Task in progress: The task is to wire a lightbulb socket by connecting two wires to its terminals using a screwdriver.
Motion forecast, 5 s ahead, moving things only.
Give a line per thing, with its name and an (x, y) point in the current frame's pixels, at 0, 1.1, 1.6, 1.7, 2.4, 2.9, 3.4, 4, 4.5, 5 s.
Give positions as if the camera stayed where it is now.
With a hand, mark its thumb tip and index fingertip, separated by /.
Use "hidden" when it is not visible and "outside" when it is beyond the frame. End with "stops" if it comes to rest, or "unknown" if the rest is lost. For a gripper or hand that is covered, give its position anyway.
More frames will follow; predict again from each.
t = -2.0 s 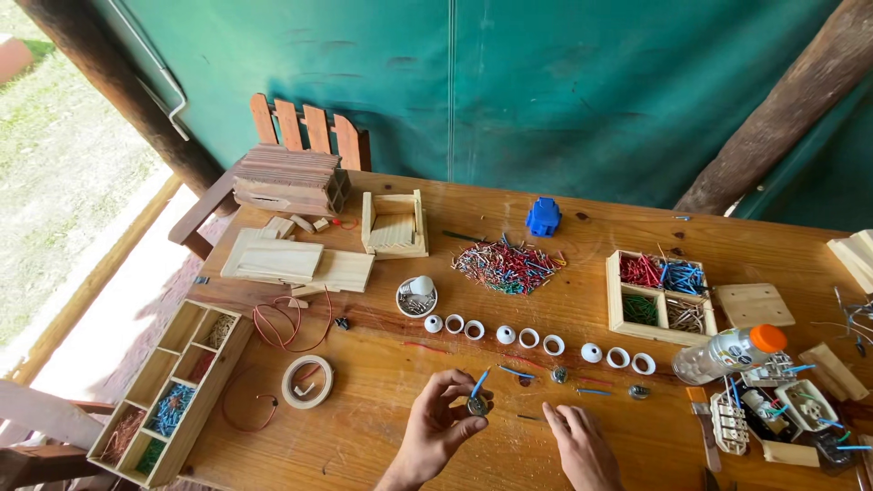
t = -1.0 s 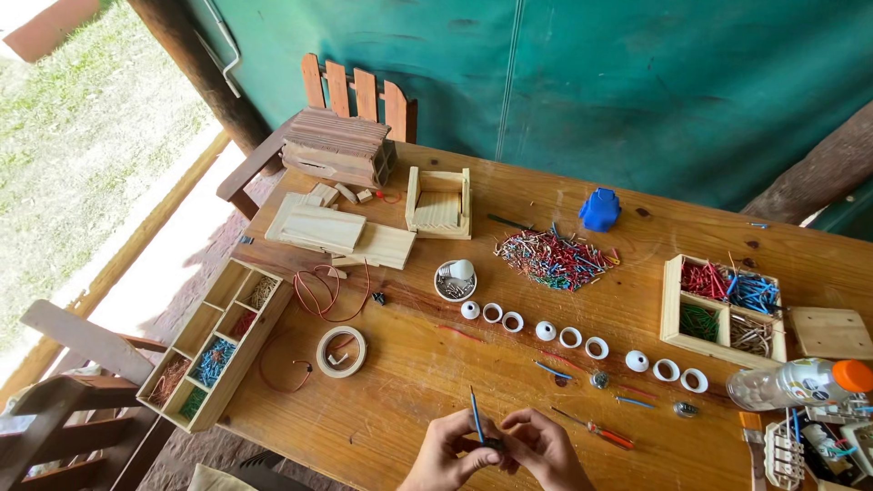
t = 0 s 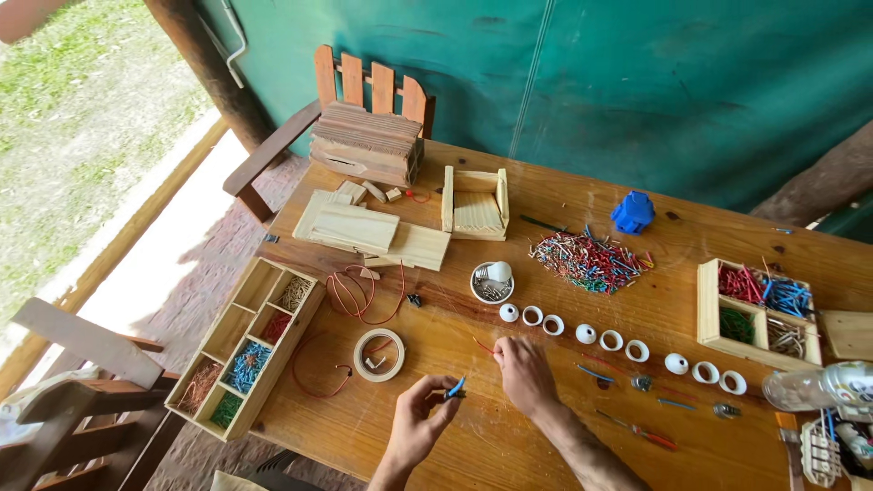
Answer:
metal bulb socket insert with blue wire: (453, 394) (497, 414) (498, 419) (500, 420) (495, 426) (502, 429) (510, 429) (517, 437) stops
short red wire: (487, 348) (563, 436) (565, 453) (567, 456) (559, 461) (571, 462) (577, 452) (568, 427) stops
left hand: (459, 398)/(457, 388) (498, 422)/(496, 408) (497, 428)/(501, 396) (500, 429)/(507, 408) (500, 439)/(505, 422) (508, 441)/(507, 425) (519, 441)/(517, 427) (528, 449)/(529, 435) (523, 449)/(529, 430) (522, 447)/(525, 429)
right hand: (495, 355)/(498, 357) (544, 436)/(543, 431) (539, 452)/(535, 454) (534, 454)/(531, 456) (531, 464)/(529, 466) (536, 460)/(539, 458) (545, 452)/(546, 447) (540, 448)/(534, 442) (539, 446)/(536, 441) (540, 447)/(532, 435)

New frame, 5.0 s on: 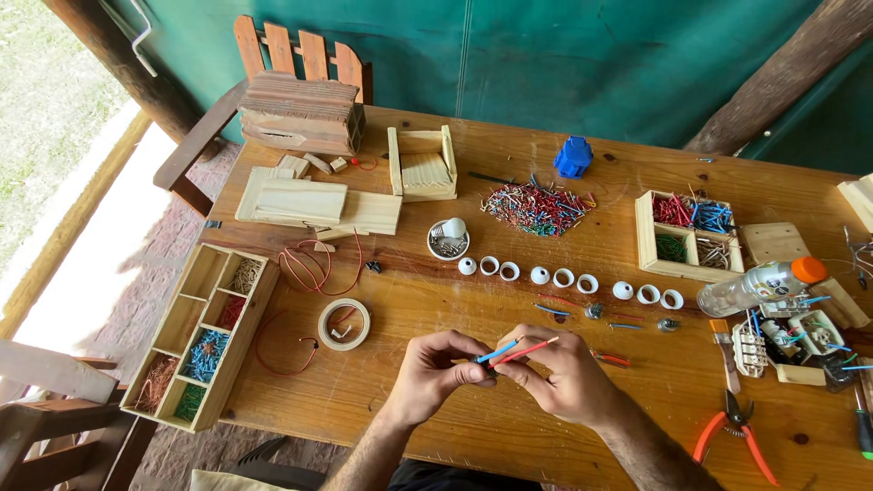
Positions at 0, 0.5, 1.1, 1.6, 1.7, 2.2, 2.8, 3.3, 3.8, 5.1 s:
metal bulb socket insert with blue wire: (483, 364) (493, 350) (498, 352) (468, 344) (459, 344) (456, 355) (456, 371) (457, 363) stops
short red wire: (524, 351) (537, 323) (556, 335) (557, 328) (557, 331) (543, 344) (544, 344) (542, 337) (538, 346) (531, 344)
left hand: (482, 374)/(485, 359) (487, 351)/(500, 340) (495, 369)/(497, 347) (478, 359)/(477, 335) (474, 365)/(480, 335) (500, 356)/(495, 357) (497, 358)/(492, 352) (498, 363)/(495, 352) (494, 370)/(486, 368) (488, 372)/(481, 374)
right hand: (497, 369)/(489, 359) (514, 340)/(502, 341) (521, 348)/(513, 342) (530, 340)/(522, 335) (524, 342)/(518, 338) (510, 351)/(505, 351) (508, 350)/(506, 359) (508, 352)/(509, 364) (501, 359)/(507, 368) (498, 359)/(501, 366)

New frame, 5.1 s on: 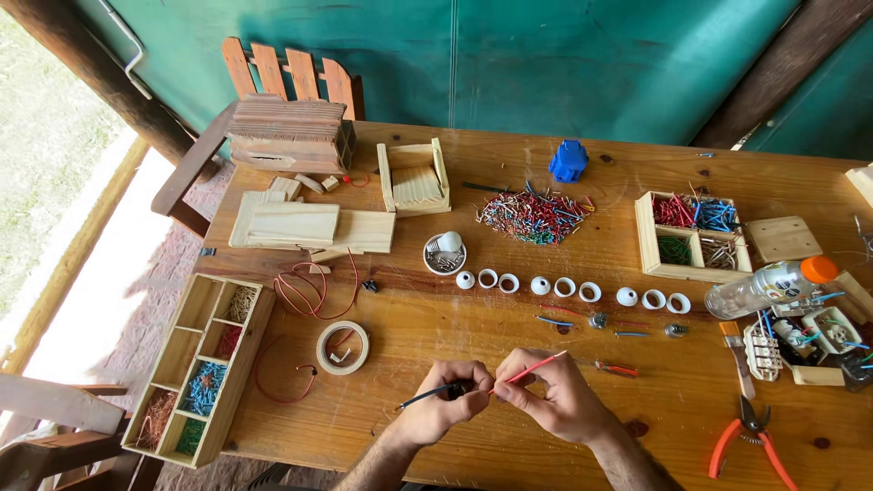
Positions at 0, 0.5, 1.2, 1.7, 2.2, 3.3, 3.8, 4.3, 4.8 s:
metal bulb socket insert with blue wire: (456, 389) (456, 380) (455, 383) (453, 381) (458, 381) (470, 394) (476, 396) (486, 397) (487, 399)
short red wire: (529, 370) (542, 370) (532, 362) (525, 348) (529, 357) (541, 417) (552, 385) (515, 391) (522, 396)
left hand: (488, 397)/(481, 399) (476, 385)/(482, 388) (492, 377)/(489, 386) (490, 377)/(485, 387) (488, 379)/(484, 386) (476, 407)/(471, 389) (486, 408)/(480, 395) (496, 409)/(489, 394) (497, 415)/(492, 396)
right hand: (496, 387)/(500, 393) (506, 381)/(510, 389) (502, 375)/(500, 376) (499, 365)/(502, 372) (500, 369)/(502, 371) (511, 413)/(504, 406) (533, 397)/(519, 394) (520, 414)/(502, 404) (524, 413)/(505, 403)

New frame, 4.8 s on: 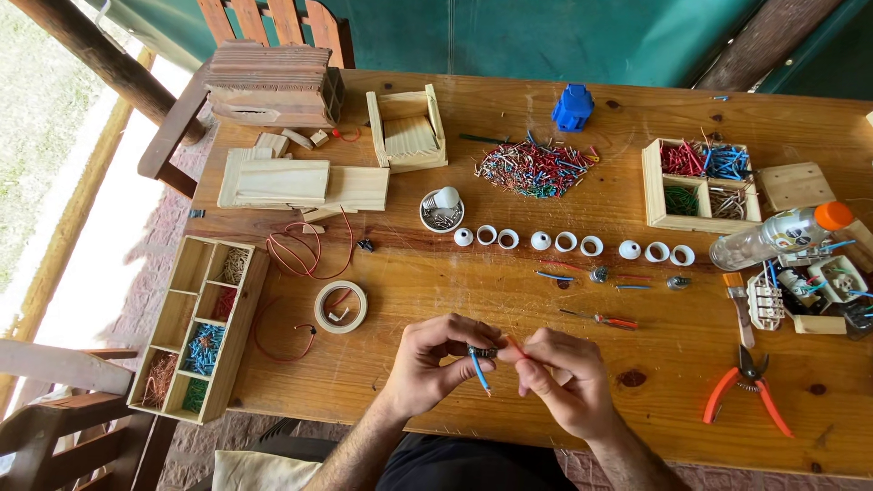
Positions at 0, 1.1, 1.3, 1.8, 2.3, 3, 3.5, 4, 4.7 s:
short red wire: (517, 348) (540, 368) (538, 368) (542, 378) (540, 387) (539, 330) (541, 323) (550, 338) (561, 366)
right hand: (519, 365)/(501, 356) (508, 360)/(503, 349) (506, 359)/(502, 350) (508, 374)/(496, 363) (501, 384)/(493, 374) (510, 356)/(531, 328) (514, 346)/(522, 332) (509, 348)/(525, 342) (518, 363)/(536, 359)

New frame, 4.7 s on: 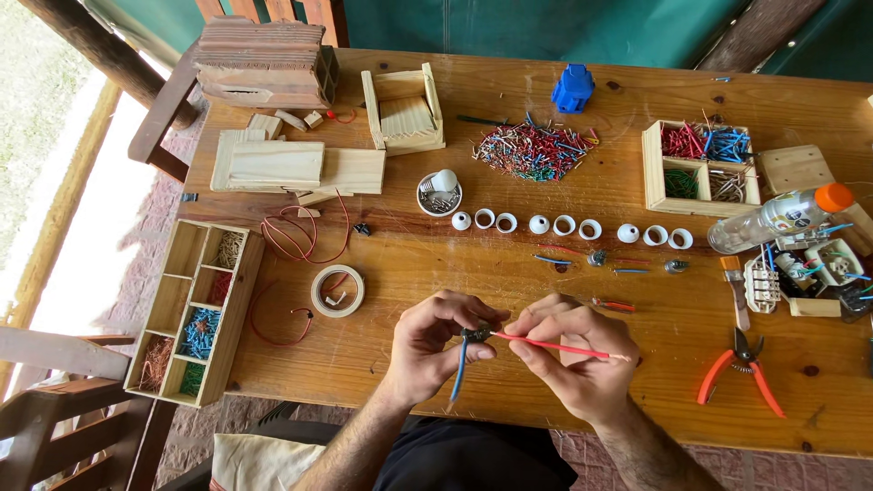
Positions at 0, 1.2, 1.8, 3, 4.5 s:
metal bulb socket insert with blue wire: (476, 334) (484, 324) (483, 324) (500, 338) (501, 304)
short red wire: (559, 346) (553, 359) (543, 359) (573, 323) (572, 289)
left hand: (493, 356)/(474, 330) (505, 328)/(479, 320) (497, 323)/(479, 320) (512, 360)/(503, 327) (516, 321)/(506, 298)
right hand: (516, 344)/(533, 340) (508, 350)/(527, 346) (500, 349)/(516, 342) (529, 326)/(518, 333) (524, 299)/(524, 294)

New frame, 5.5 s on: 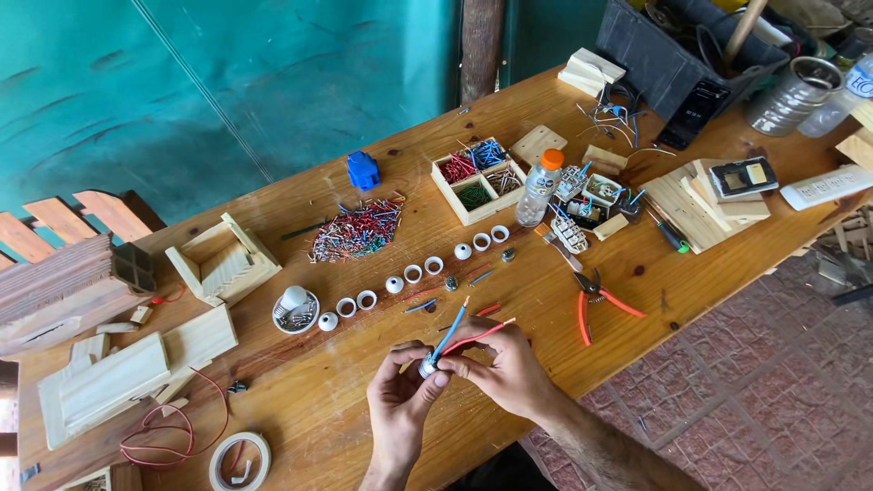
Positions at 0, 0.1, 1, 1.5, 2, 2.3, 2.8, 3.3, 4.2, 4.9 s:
metal bulb socket insert with blue wire: (430, 366) (434, 366) (455, 349) (481, 340) (454, 340) (432, 352) (430, 348) (430, 351) (425, 365) (436, 362)
short red wire: (477, 337) (479, 331) (481, 328) (516, 305) (483, 310) (459, 320) (455, 313) (421, 329) (421, 370) (435, 383)
small red-handled screwdriver: (477, 315) (477, 315) (477, 315) (477, 315) (477, 315) (477, 315) (477, 315) (477, 319) (476, 328) (490, 340)
left hand: (445, 377)/(431, 358) (447, 377)/(434, 359) (467, 354)/(458, 346) (496, 342)/(485, 333) (471, 344)/(461, 337) (444, 353)/(439, 346) (440, 351)/(436, 346) (431, 351)/(429, 347) (426, 368)/(420, 355) (442, 368)/(438, 357)
right hand: (437, 359)/(440, 355) (442, 360)/(443, 353) (471, 339)/(475, 334) (504, 324)/(504, 319) (475, 328)/(480, 322) (455, 334)/(454, 326) (454, 327)/(464, 326) (459, 331)/(449, 314) (489, 328)/(484, 324) (500, 335)/(497, 327)

